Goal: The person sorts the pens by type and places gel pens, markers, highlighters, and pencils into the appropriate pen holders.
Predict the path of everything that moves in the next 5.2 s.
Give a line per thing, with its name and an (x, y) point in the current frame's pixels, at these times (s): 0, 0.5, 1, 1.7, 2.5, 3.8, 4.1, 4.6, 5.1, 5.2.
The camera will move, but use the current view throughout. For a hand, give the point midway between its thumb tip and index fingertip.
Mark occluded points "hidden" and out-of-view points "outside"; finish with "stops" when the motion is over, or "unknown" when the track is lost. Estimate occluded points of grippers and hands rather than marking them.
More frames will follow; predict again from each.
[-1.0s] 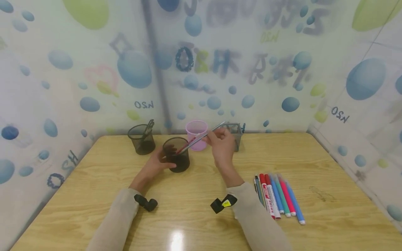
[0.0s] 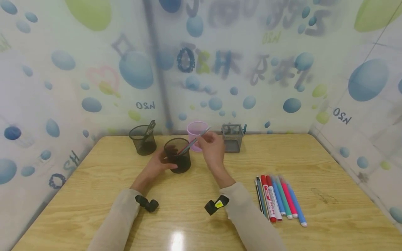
gray-blue striped pencil: (192, 143) (186, 147) stops
black striped pencil: (259, 198) (259, 198) (259, 198) (259, 198) (259, 198) (259, 198) (257, 205) (256, 205) (253, 205) (253, 206)
right hand: (195, 136) (194, 139) (192, 138) (196, 139) (218, 150) (250, 180) (248, 183) (246, 190) (245, 194) (244, 195)

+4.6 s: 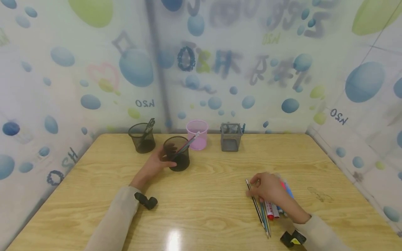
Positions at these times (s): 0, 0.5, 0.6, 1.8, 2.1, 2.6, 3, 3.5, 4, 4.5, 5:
black striped pencil: (255, 202) (252, 202) (251, 204) (245, 170) (236, 159) (221, 142) (218, 136) (201, 138) (194, 140) (187, 144) (184, 148)
right hand: (244, 189) (243, 192) (243, 193) (241, 159) (236, 149) (223, 137) (219, 131) (205, 133) (199, 134) (194, 138) (187, 142)

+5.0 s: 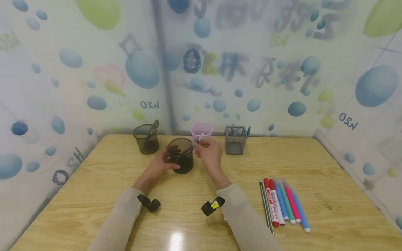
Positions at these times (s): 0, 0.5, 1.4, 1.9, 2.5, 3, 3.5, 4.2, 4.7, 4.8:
right hand: (191, 144) (190, 144) (191, 143) (200, 139) (212, 145) (231, 159) (248, 176) (254, 183) (257, 187) (256, 188)

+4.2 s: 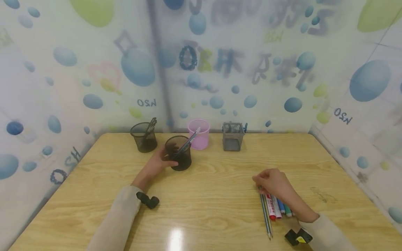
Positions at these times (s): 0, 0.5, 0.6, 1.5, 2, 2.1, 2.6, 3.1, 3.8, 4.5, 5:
blue pencil with black end: (264, 207) (259, 206) (257, 206) (241, 204) (242, 204) (242, 203) (242, 198) (240, 164) (221, 140) (204, 135) (198, 137)
right hand: (252, 179) (254, 182) (254, 183) (235, 191) (238, 194) (240, 193) (239, 185) (242, 153) (226, 132) (215, 127) (205, 128)

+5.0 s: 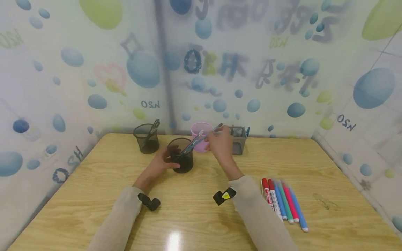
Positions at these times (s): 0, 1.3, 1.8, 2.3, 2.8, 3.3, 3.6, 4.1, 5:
blue pencil with black end: (201, 139) (189, 148) stops
yellow pencil: (262, 188) (262, 188) (262, 188) (262, 188) (262, 188) (262, 188) (262, 188) (266, 210) (256, 207)
right hand: (208, 131) (196, 138) (196, 139) (204, 141) (221, 150) (244, 162) (254, 174) (258, 188) (249, 192)

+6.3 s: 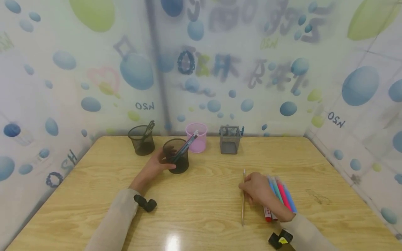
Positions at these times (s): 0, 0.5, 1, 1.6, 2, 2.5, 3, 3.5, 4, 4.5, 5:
yellow pencil: (243, 197) (231, 174) (228, 141) (215, 134) (205, 134) (197, 137) (193, 139) (189, 142) (185, 146) stops
right hand: (239, 187) (232, 162) (224, 141) (216, 131) (210, 127) (202, 128) (200, 128) (197, 130) (193, 133) (193, 135) (203, 138)

